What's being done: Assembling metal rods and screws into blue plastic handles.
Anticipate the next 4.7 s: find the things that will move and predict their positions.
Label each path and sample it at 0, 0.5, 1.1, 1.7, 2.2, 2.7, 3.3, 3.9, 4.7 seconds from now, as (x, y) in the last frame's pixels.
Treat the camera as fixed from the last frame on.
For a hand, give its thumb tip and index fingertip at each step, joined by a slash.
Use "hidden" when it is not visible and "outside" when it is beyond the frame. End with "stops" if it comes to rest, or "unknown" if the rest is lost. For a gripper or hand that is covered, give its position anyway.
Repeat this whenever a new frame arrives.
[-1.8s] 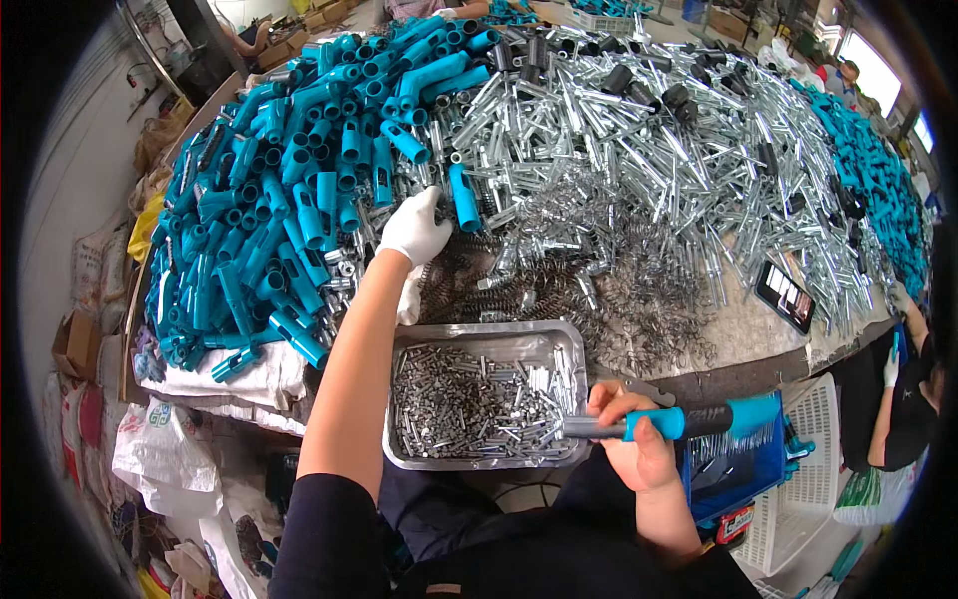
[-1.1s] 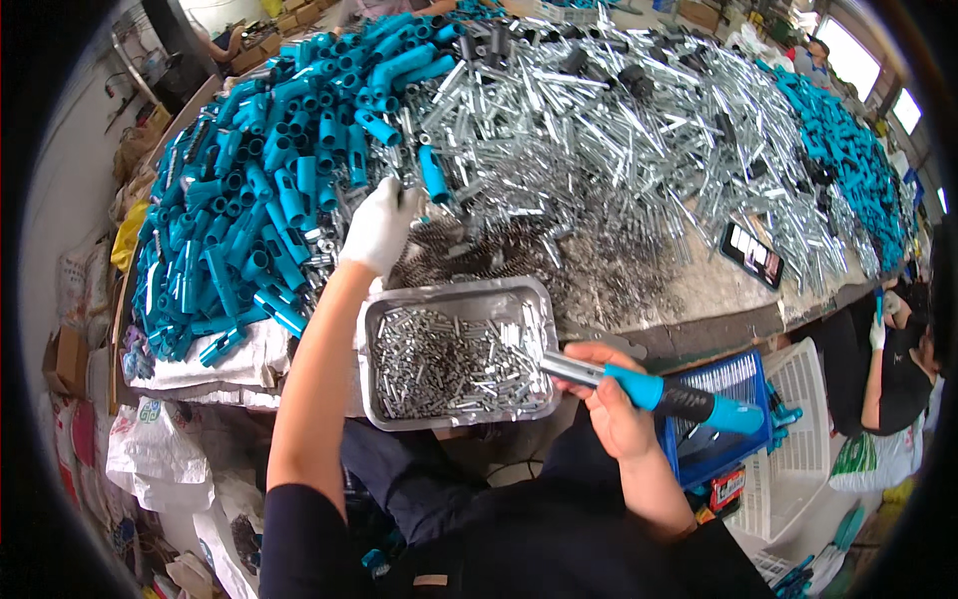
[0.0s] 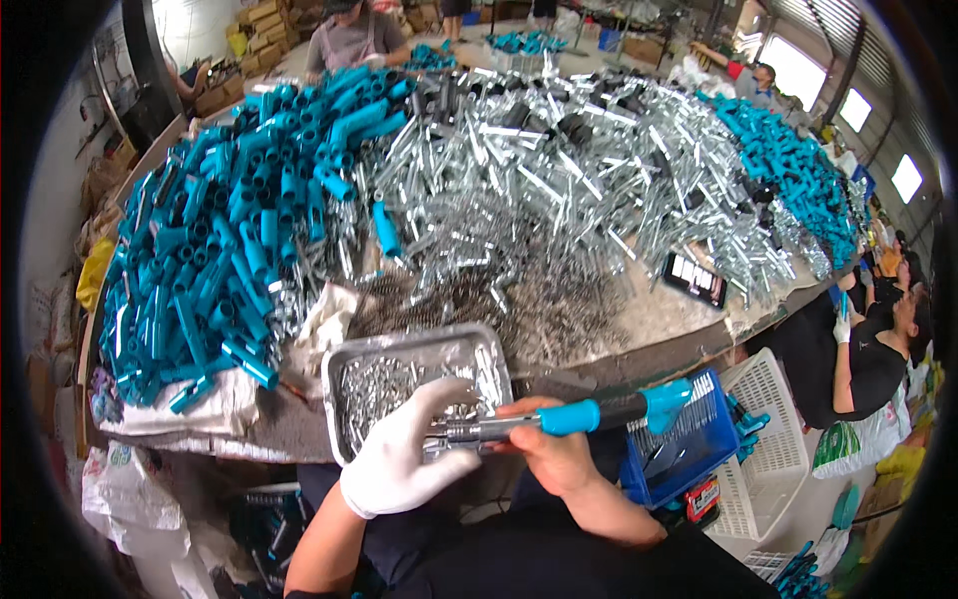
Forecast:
teal angled tool handle with black grip and metal barrel: (581, 416) (589, 407) (596, 368) (595, 368) (601, 383) (594, 380) (608, 457) (498, 471) (474, 498)
short metal end fitting: (446, 436) (475, 429) hidden hidden hidden hidden hidden hidden hidden
left hand: (467, 436)/(468, 402) (473, 426)/(480, 379) (512, 456)/(469, 457) (536, 490)/(504, 513) (536, 495)/(512, 510) (511, 450)/(475, 452) (516, 514)/(516, 516) (419, 453)/(418, 432) (462, 478)/(459, 463)
right hand: (515, 432)/(502, 409) (521, 421)/(509, 404) (511, 415)/(519, 421) (512, 443)/(523, 445) (517, 438)/(527, 437) (515, 419)/(525, 427) (549, 506)/(531, 453) (496, 483)/(506, 464) (464, 458)/(455, 453)

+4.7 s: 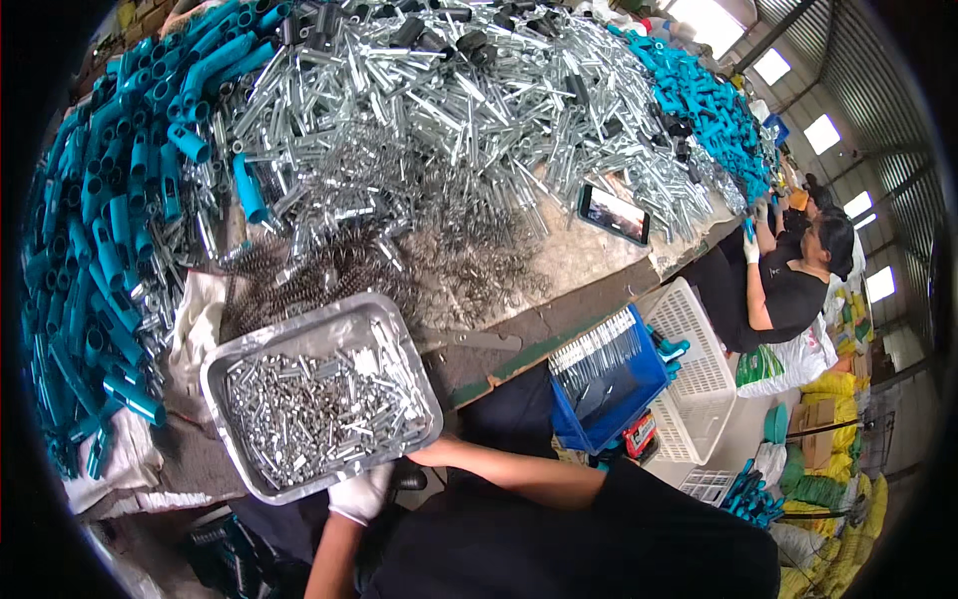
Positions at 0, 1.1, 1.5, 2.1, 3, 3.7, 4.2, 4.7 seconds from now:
teal angled tool handle with black grip and metal barrel: (407, 479) (419, 494) (425, 500) hidden hidden hidden hidden hidden
left hand: (389, 461)/(381, 443) (469, 474)/(469, 461) (446, 507)/(420, 502) unknown
right hand: (384, 438)/(374, 433) (433, 445)/(416, 447) (422, 415)/(409, 427) (395, 417)/(383, 435) (404, 428)/(391, 441) (384, 497)/(362, 487) (347, 407)/(329, 373) (365, 365)/(357, 351)

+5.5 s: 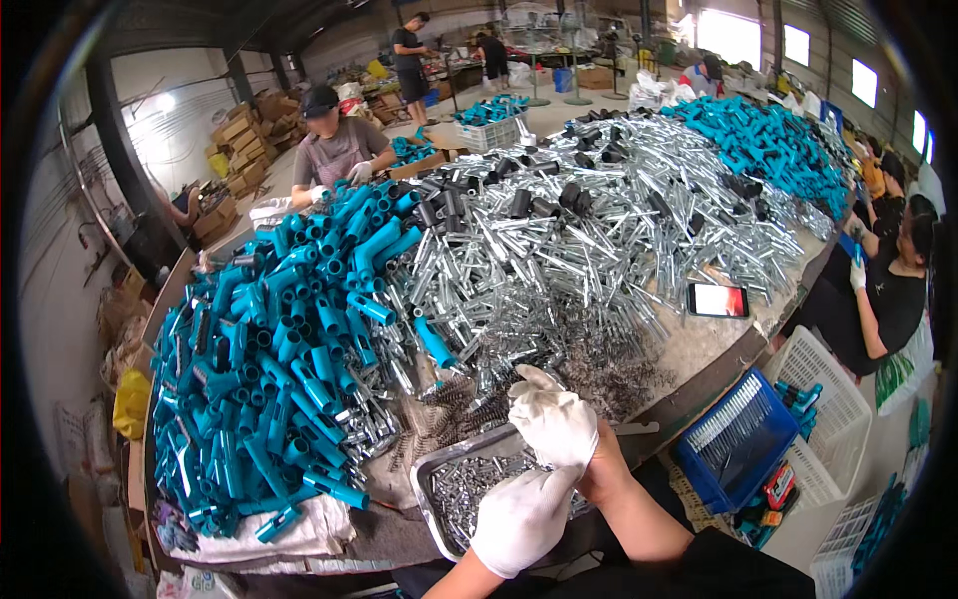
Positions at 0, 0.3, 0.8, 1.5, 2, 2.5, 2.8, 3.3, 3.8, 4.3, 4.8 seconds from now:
handful of metal tubes: hidden hidden hidden hidden hidden hidden hidden hidden hidden (417, 278) (418, 319)
left hand: (567, 488)/(577, 471) (607, 470)/(607, 448) (663, 447)/(666, 431) (653, 490)/(651, 507) (645, 480)/(630, 470) (672, 496)/(680, 473) (672, 489)/(684, 463) (455, 299)/(444, 285) (432, 362)/(421, 340) (424, 297)/(420, 294) (416, 333)/(403, 323)
right hand: (570, 411)/(542, 394) (594, 368)/(545, 363) (643, 335)/(608, 321) (598, 434)/(581, 413) (724, 374)/(690, 379) (636, 372)/(588, 403) (681, 353)/(620, 367) (625, 425)/(626, 431) (635, 418)/(633, 432) (624, 425)/(625, 435) (625, 425)/(627, 434)

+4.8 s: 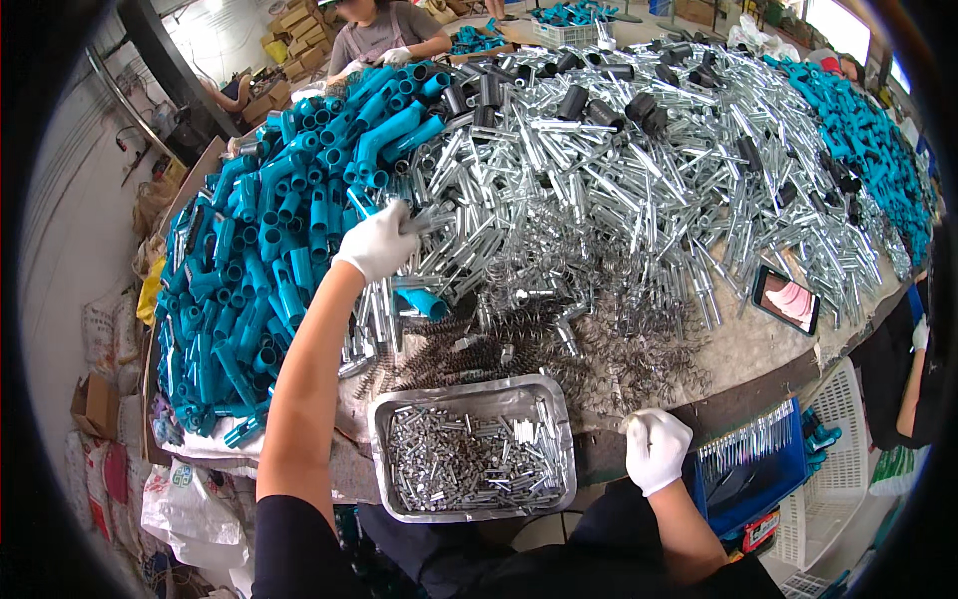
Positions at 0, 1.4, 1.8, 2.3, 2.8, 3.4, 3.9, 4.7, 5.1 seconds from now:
hollow metal barrel tube: hidden hidden hidden (409, 243) (556, 546) (549, 516) (573, 501) (507, 526) (470, 523)
metal plunger rod: hidden hidden hidden hidden (556, 566) outside outside (578, 491) hidden
left hand: (418, 239)/(408, 224) (544, 170)/(549, 145) (504, 190)/(508, 154) (420, 258)/(414, 235) (549, 548)/(572, 532) (563, 556)/(577, 536) (567, 521)/(578, 501) (504, 547)/(500, 516) (494, 538)/(499, 513)
right hand: (632, 418)/(631, 428) (630, 420)/(629, 429) (639, 417)/(637, 425) (637, 413)/(637, 413) (540, 496)/(512, 493) outside (472, 572)/outside (592, 471)/(563, 475) (546, 534)/(516, 491)

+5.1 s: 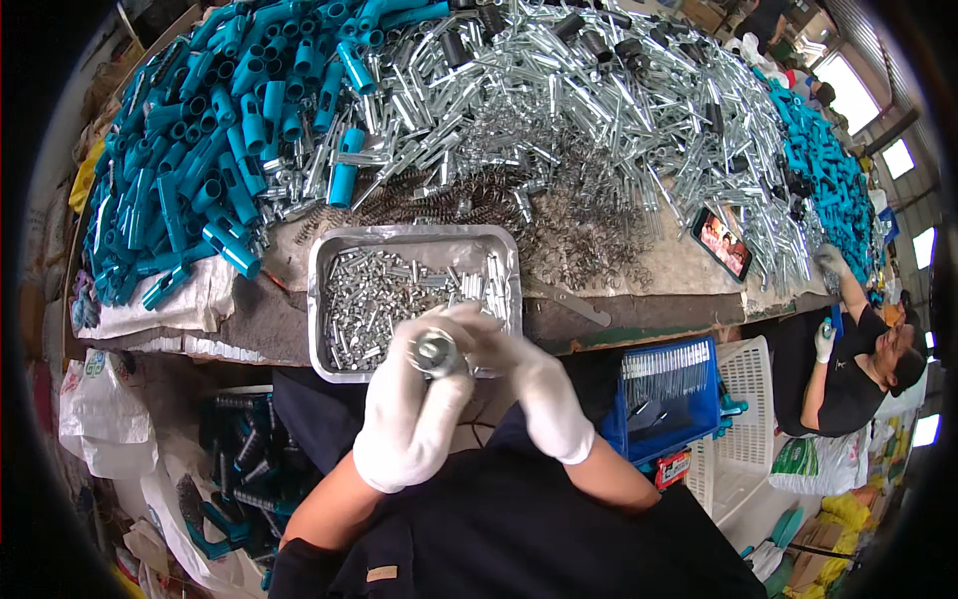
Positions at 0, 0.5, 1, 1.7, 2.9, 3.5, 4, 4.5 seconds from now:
hollow metal barrel tube: (433, 353) (420, 309) (388, 292) (428, 374) (392, 315) (408, 327) (465, 334) (422, 359)
small coil spring: hidden hidden (522, 158) (497, 362) hidden hidden hidden hidden
thin metal pin with thick head: hidden hidden hidden hidden hidden hidden (519, 312) (564, 294)
left hand: (460, 371)/(466, 342) (423, 329)/(417, 306) (387, 305)/(391, 308) (420, 394)/(418, 371) (403, 310)/(398, 322) (424, 341)/(419, 346) (476, 359)/(472, 346) (406, 377)/(412, 387)
right hand: (517, 371)/(472, 336) (516, 239)/(521, 228) (514, 167)/(524, 161) (493, 382)/(480, 353) (667, 371)/(671, 373) (697, 368)/(691, 363) (507, 327)/(513, 298) (595, 278)/(589, 267)

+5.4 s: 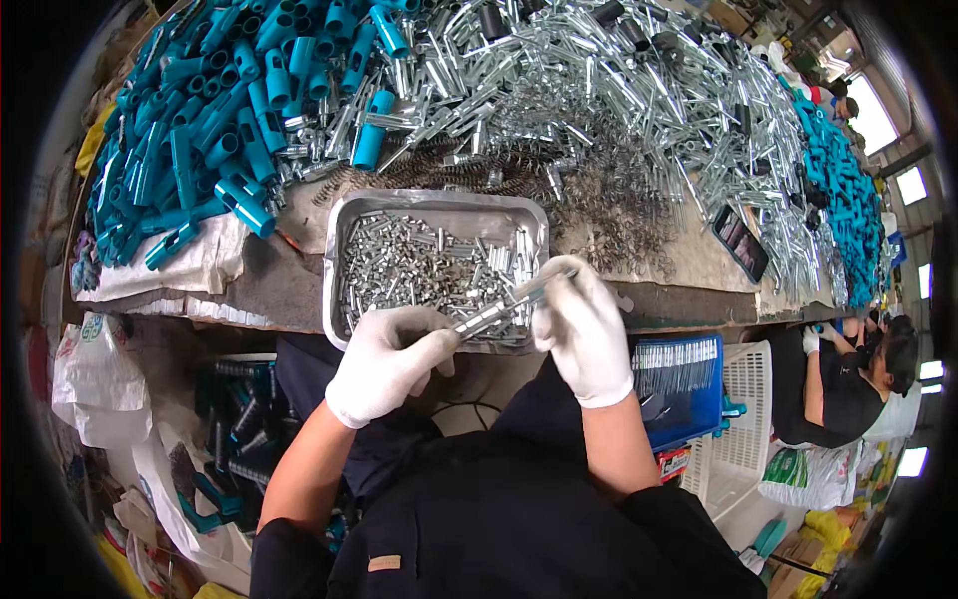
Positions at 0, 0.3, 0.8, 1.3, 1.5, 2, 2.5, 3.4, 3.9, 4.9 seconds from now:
teal slotted plastic sleeve: (373, 129) (373, 129) (373, 129) (373, 129) (373, 129) (378, 128) (381, 146) (581, 261) (549, 326) (428, 304)
hollow metal barrel tube: (473, 325) (478, 317) (476, 298) (453, 271) (456, 273) (457, 270) (448, 263) (452, 289) (473, 359) (431, 304)
thin metal pin with thick head: (542, 288) (538, 283) (516, 273) hidden hidden hidden hidden hidden hidden hidden
left hand: (452, 337)/(455, 351) (455, 330)/(462, 351) (456, 311)/(461, 326) (439, 281)/(443, 298) (441, 284)/(441, 299) (445, 281)/(447, 297) (436, 274)/(439, 284) (431, 301)/(430, 325) (443, 368)/(448, 377) (418, 330)/(423, 311)
right hand: (557, 278)/(546, 270) (529, 283)/(522, 276) (532, 257)/(495, 259) (522, 185)/(535, 155) (385, 179)/(379, 137) (368, 148)/(399, 113) (412, 189)/(414, 129) (564, 260)/(565, 238) (574, 301)/(572, 290) (513, 288)/(520, 285)

